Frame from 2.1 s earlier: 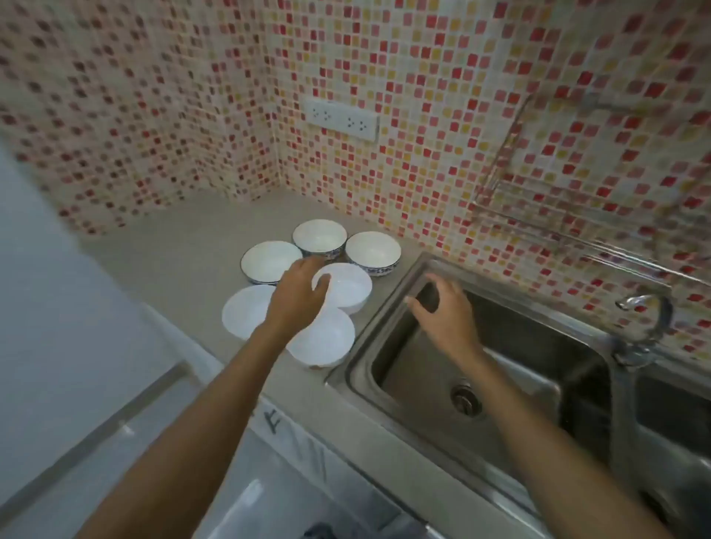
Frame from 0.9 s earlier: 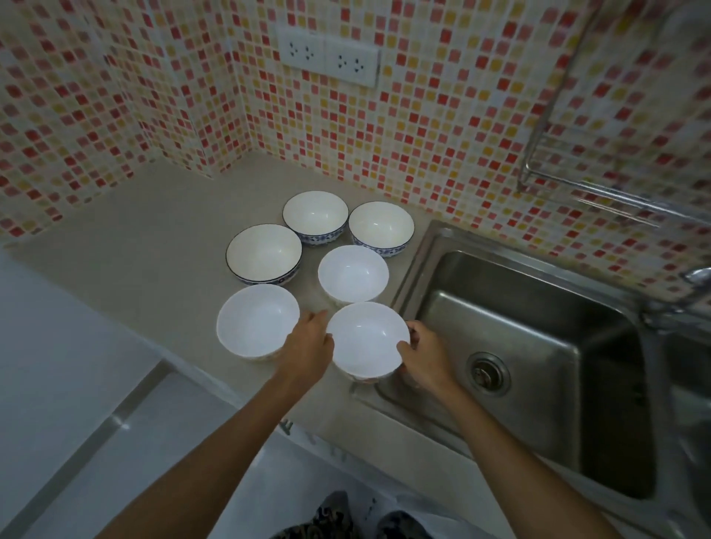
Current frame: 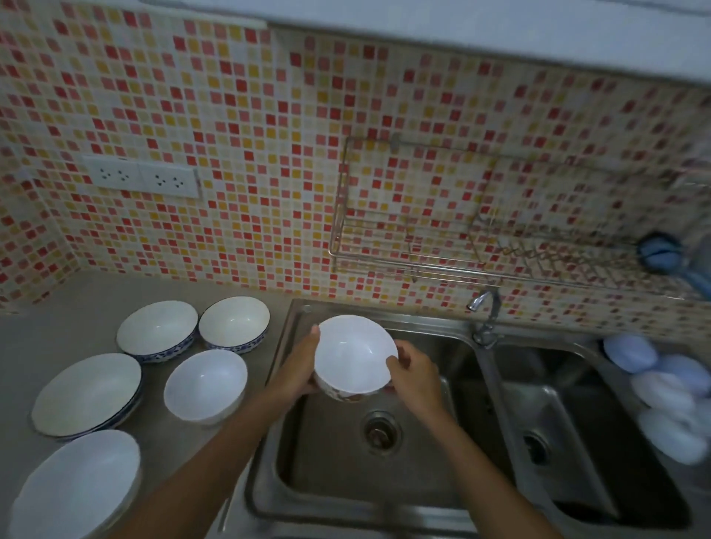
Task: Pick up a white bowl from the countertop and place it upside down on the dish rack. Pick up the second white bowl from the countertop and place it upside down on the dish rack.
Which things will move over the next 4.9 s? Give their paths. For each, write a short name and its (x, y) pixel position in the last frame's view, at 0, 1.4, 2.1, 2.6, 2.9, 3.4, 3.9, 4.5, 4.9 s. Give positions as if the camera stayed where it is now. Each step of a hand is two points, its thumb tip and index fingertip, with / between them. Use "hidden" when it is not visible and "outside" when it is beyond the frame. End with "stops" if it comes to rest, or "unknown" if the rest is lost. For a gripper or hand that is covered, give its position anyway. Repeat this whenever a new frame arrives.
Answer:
white bowl with cartoon print: (354, 357) (436, 236) (436, 240) (445, 241) stops
white bowl with bear print: (206, 387) (206, 387) (206, 387) (206, 387) (206, 387) (206, 387) (226, 385) (347, 321) (379, 254)
left hand: (324, 325)/(334, 328) (446, 260)/(461, 207) (435, 239)/(438, 223) (438, 257)/(430, 239) (349, 327)/(339, 296) (198, 389)/(173, 369) (189, 398)/(182, 391) (311, 303)/(325, 316) (346, 235)/(349, 234)
right hand: (385, 358)/(384, 342) (474, 255)/(486, 241) (474, 268)/(479, 250) (470, 279)/(485, 254) (386, 322)/(408, 291) (239, 380)/(257, 357) (254, 391)/(257, 383) (385, 322)/(377, 329) (463, 266)/(464, 251)

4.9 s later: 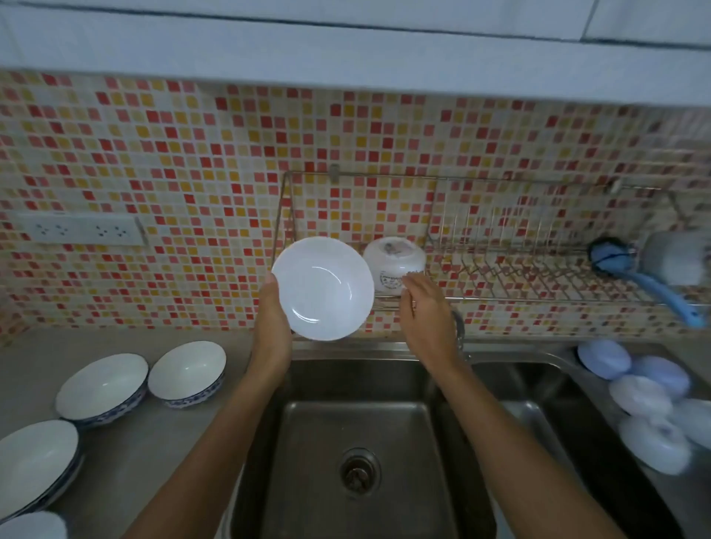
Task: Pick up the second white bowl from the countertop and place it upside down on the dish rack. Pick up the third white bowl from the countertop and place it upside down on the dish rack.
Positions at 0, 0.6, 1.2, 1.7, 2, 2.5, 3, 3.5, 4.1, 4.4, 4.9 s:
white bowl with bear print: (322, 288) (344, 259) (328, 267) (325, 261) stops
white bowl with red cartoon print: (33, 527) (33, 527) (33, 527) (33, 527) (33, 527) (33, 527) (33, 527) outside (218, 444) (302, 391) (346, 280)
left hand: (272, 275)/(283, 271) (365, 275)/(334, 235) (353, 282)/(343, 255) (351, 282)/(338, 259) (346, 280)/(334, 254) (304, 355)/(286, 322) outside outside (166, 426)/(182, 433) (249, 369)/(277, 367) (308, 258)/(317, 254)
right hand: (403, 293)/(404, 277) (404, 298)/(408, 285) (404, 301)/(409, 283) (405, 306)/(410, 283) (406, 308)/(411, 282) (350, 394)/(363, 352) outside/(106, 486) outside/(80, 520) (251, 448)/(253, 427) (334, 396)/(334, 385) (413, 302)/(416, 284)

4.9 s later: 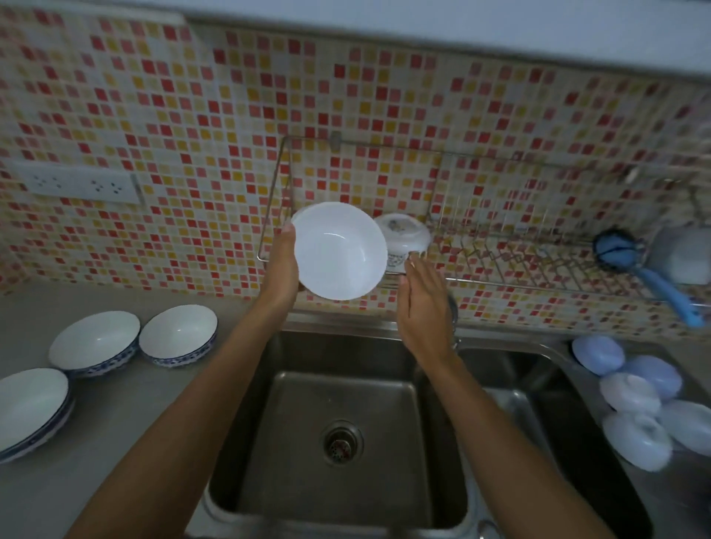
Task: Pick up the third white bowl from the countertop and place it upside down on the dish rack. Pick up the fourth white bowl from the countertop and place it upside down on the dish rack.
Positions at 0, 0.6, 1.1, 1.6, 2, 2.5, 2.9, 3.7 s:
white bowl with red cartoon print: (338, 251) (399, 187) (399, 226) (401, 240) (397, 241) (397, 241) (397, 241) hidden
left hand: (298, 225)/(308, 222) (408, 202)/(389, 166) (402, 257)/(409, 207) (404, 261)/(409, 222) (350, 236)/(342, 215) (339, 256)/(325, 233) (165, 357)/(153, 333) outside
right hand: (403, 278)/(409, 261) (412, 285)/(421, 264) (411, 285)/(419, 266) (411, 285)/(418, 266) (397, 255)/(415, 228) (385, 276)/(411, 250) (225, 365)/(243, 330) (42, 417)/(64, 414)

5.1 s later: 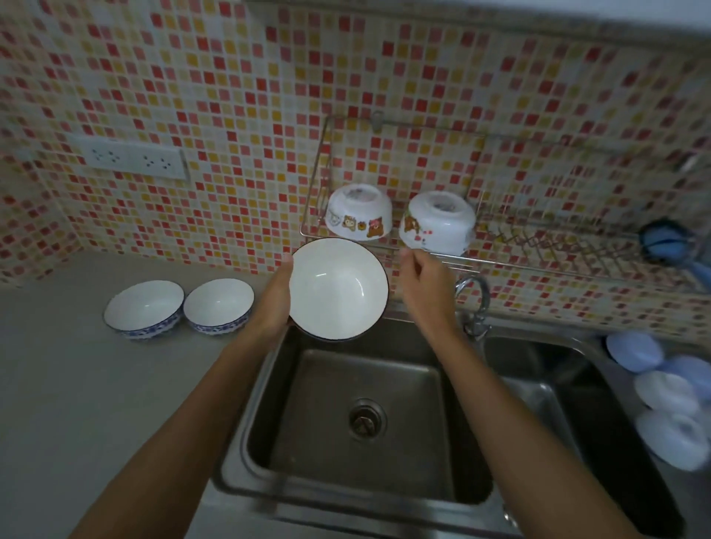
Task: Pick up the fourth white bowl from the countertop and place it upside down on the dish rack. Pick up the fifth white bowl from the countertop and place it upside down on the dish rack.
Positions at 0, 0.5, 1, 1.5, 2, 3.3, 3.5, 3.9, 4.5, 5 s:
white bowl with blue patterned bands: (338, 289) (361, 190) (384, 137) (362, 189) (359, 210) stops
white bowl with blue floral bands: (219, 306) (219, 306) (219, 306) (219, 306) (219, 306) (219, 306) (219, 306) (219, 306) (228, 304) (246, 313)
left hand: (297, 256)/(316, 260) (334, 138)/(334, 145) (404, 142)/(390, 111) (386, 218)/(391, 183) (380, 235)/(387, 189) (353, 226)/(353, 211) (345, 240)/(343, 215) (232, 293)/(225, 274) (210, 294)/(207, 274) (221, 284)/(227, 295)
right hand: (406, 250)/(398, 273) (417, 232)/(440, 208) (422, 229)/(441, 211) (422, 235)/(439, 216) (423, 235)/(439, 217) (428, 240)/(441, 227) (428, 238)/(443, 224) (298, 309)/(308, 284) (223, 316)/(247, 316) (265, 331)/(271, 326)

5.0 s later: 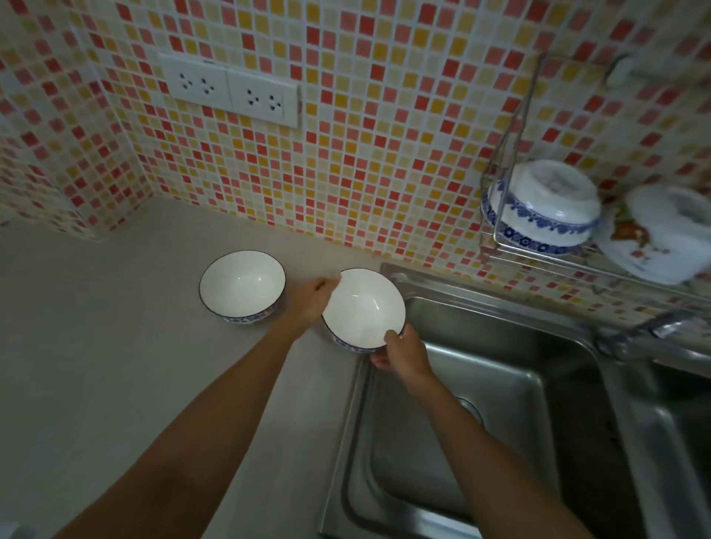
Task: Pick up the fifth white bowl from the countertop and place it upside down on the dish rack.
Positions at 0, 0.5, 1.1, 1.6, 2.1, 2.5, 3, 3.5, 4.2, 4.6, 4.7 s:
white bowl with blue floral bands: (363, 310) (486, 330) (645, 271) outside outside (672, 228) (664, 232) (659, 228) stops
left hand: (340, 274)/(339, 284) (457, 288)/(469, 284) (646, 217)/(621, 219) outside outside (699, 278)/outside (704, 289)/outside (707, 234)/(709, 185) (617, 249)/(587, 201) (529, 304)/(525, 256) (470, 306)/(453, 258)
right hand: (390, 338)/(390, 327) (579, 338)/(553, 338) outside outside outside outside outside outside (699, 273)/outside (586, 314)/(625, 274) (517, 327)/(537, 285)

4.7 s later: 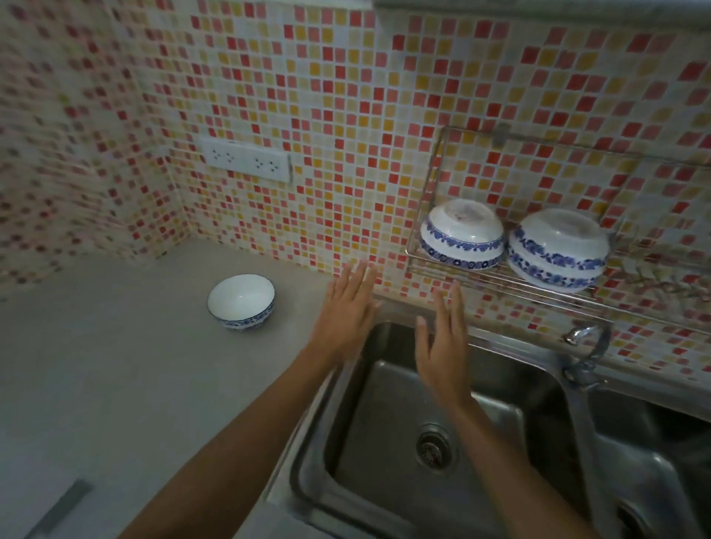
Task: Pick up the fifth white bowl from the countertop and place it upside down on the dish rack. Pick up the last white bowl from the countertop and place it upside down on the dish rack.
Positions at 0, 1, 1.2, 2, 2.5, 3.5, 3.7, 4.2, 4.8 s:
white bowl with blue floral bands: (242, 301) (250, 304) (251, 306) (341, 324) (397, 283) (501, 181) (473, 205) (463, 224) (463, 228)
left hand: (381, 298)/(373, 265) (213, 311)/(216, 304) (215, 312)/(218, 303) (302, 294)/(318, 303) (365, 246)/(377, 245) (539, 205)/(525, 155) (513, 235)/(512, 188) (496, 256)/(501, 208) (501, 251)/(499, 207)
right hand: (419, 316)/(438, 286) (257, 310)/(269, 316) (259, 316)/(264, 319) (359, 347)/(357, 344) (511, 263)/(511, 249) (535, 279)/(563, 260) (533, 280)/(560, 262) (534, 278)/(561, 261) (532, 280)/(563, 257)

